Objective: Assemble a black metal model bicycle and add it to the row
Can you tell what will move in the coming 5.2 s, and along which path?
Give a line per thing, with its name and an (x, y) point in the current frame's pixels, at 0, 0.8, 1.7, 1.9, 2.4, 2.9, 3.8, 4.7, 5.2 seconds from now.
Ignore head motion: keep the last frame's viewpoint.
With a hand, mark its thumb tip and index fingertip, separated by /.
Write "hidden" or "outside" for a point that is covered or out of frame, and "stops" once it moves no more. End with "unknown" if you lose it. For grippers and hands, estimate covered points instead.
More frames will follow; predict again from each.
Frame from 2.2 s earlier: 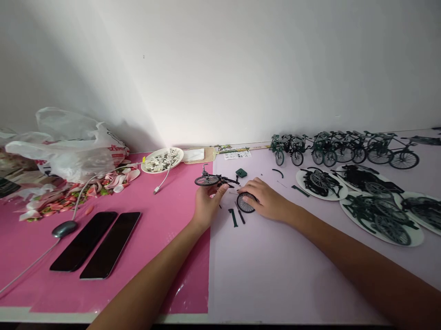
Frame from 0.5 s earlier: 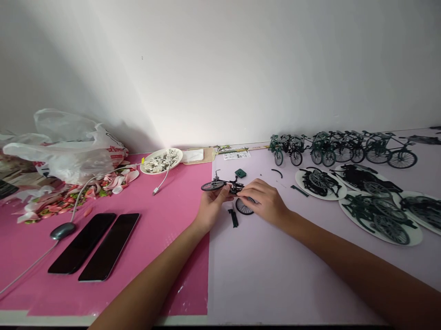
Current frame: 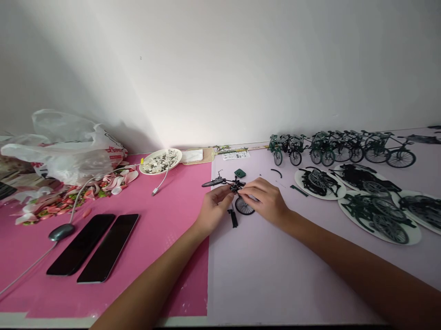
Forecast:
black spoked model wheel: (245, 204) (245, 204) (245, 204) (245, 204) (245, 204) (246, 207) (245, 198) (242, 190) (239, 189)
left hand: (236, 195)/(238, 190) (230, 187)/(230, 187) (236, 193)/(228, 190) (235, 191)/(226, 189) (229, 188)/(225, 188) (228, 189)/(223, 191) (229, 189)/(224, 190) (233, 190)/(228, 187) (233, 190)/(227, 190)
right hand: (243, 191)/(238, 195) (241, 196)/(234, 198) (242, 194)/(237, 198) (241, 194)/(238, 197) (240, 195)/(241, 194) (243, 210)/(246, 199) (240, 196)/(239, 201) (243, 190)/(233, 180) (238, 195)/(231, 184)

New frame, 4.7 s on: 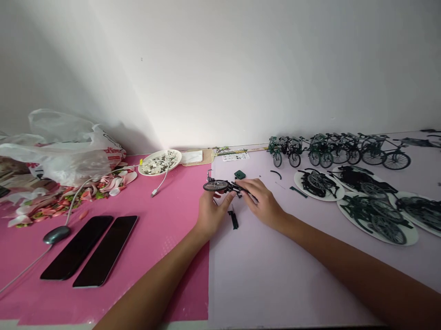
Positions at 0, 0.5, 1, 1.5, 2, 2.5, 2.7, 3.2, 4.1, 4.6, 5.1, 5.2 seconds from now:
black model bicycle frame: (224, 186) (224, 183) (224, 185) (224, 186) (223, 186) (223, 184) (226, 179) (234, 170) (225, 181) stops
black spoked model wheel: (243, 191) (240, 190) (241, 192) (243, 192) (241, 190) (242, 190) (244, 187) (246, 182) (239, 191) stops
right hand: (244, 192)/(234, 181) (239, 197)/(232, 185) (242, 194)/(234, 187) (244, 192)/(239, 190) (242, 195)/(242, 192) (242, 194)/(241, 192) (242, 191)/(244, 189) (246, 181)/(246, 180) (241, 190)/(239, 189) (241, 190)/(240, 189) stops

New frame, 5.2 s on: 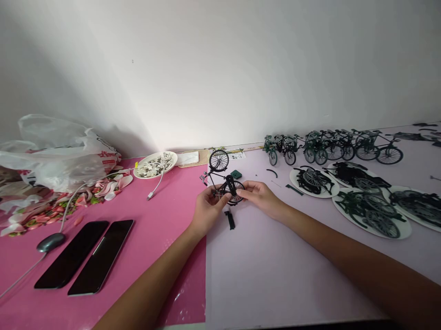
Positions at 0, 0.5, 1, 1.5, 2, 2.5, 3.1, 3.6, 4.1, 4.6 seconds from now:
black model bicycle frame: (222, 182) (221, 181) (221, 180) (214, 177) (203, 177) stops
black spoked model wheel: (234, 192) (234, 192) (235, 190) (227, 187) (217, 184) stops
small black U-shaped stand: (239, 195) (239, 195) (239, 195) (239, 195) (239, 195) (236, 195) (242, 191) (243, 191) (244, 193) (247, 187)
left hand: (232, 194)/(226, 188) (233, 193)/(228, 189) (228, 190)/(230, 188) (222, 186)/(221, 186) (212, 182)/(210, 183) (213, 182)/(211, 184) stops
right hand: (236, 191)/(236, 193) (235, 192)/(235, 192) (236, 190)/(236, 192) (250, 173)/(246, 180) (242, 193)/(239, 192) (240, 195)/(231, 195) (241, 196)/(240, 196) (241, 193)/(239, 196) (238, 197)/(235, 193) (244, 188)/(241, 188)

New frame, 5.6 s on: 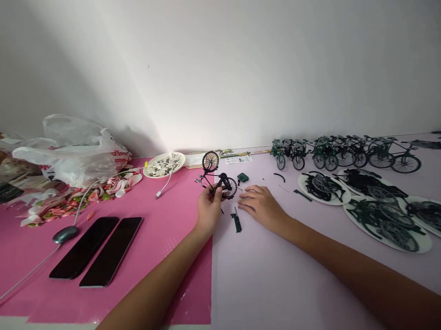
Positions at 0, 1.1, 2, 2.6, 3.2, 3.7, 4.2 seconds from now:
black model bicycle frame: (215, 178) (216, 179) (217, 179) (223, 178) (224, 179) stops
thin silver wire piece: hidden (240, 203) (240, 198) (243, 190) stops
left hand: (223, 186)/(221, 185) (224, 186)/(223, 186) (225, 186)/(223, 187) (230, 189)/(227, 187) stops
right hand: (239, 205)/(236, 207) (245, 197)/(243, 199) (245, 196)/(240, 193) (250, 199)/(245, 191) (250, 200)/(246, 193) (249, 200)/(245, 193) (249, 196)/(242, 196)

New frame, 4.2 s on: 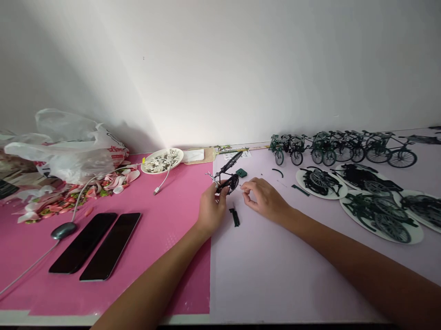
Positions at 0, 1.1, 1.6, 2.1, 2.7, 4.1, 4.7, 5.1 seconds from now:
black spoked model wheel: (232, 184) (235, 188) (236, 188) (238, 189) stops
thin silver wire piece: (240, 187) (234, 195) (234, 193) hidden hidden hidden hidden hidden
left hand: (227, 188)/(228, 182) (231, 186)/(230, 185) (233, 186)/(231, 186) stops
right hand: (247, 192)/(240, 191) (241, 199)/(240, 193) (240, 198)/(234, 191) (242, 200)/(241, 202) (239, 199)/(236, 202) (242, 199)/(234, 205) (242, 194)/(237, 197) (245, 191)/(245, 192)

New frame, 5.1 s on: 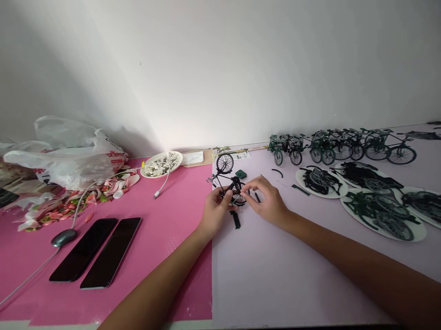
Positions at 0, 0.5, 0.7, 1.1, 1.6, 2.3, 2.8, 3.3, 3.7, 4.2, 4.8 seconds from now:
black model bicycle frame: (227, 181) (227, 180) (227, 180) (227, 179) (217, 177) stops
black spoked model wheel: (238, 193) (239, 193) (240, 191) (240, 191) (229, 186) stops
left hand: (235, 190)/(234, 189) (243, 196)/(233, 189) (243, 195)/(232, 189) (242, 196)/(231, 189) (233, 190)/(221, 184) stops
right hand: (245, 192)/(244, 194) (247, 190)/(246, 192) (256, 180)/(253, 182) (268, 169)/(265, 170) (239, 204)/(233, 190) (243, 195)/(238, 195) (253, 196)/(242, 200) (249, 198)/(239, 201) (254, 199)/(244, 204) (240, 200)/(249, 197) (241, 201)/(252, 201)

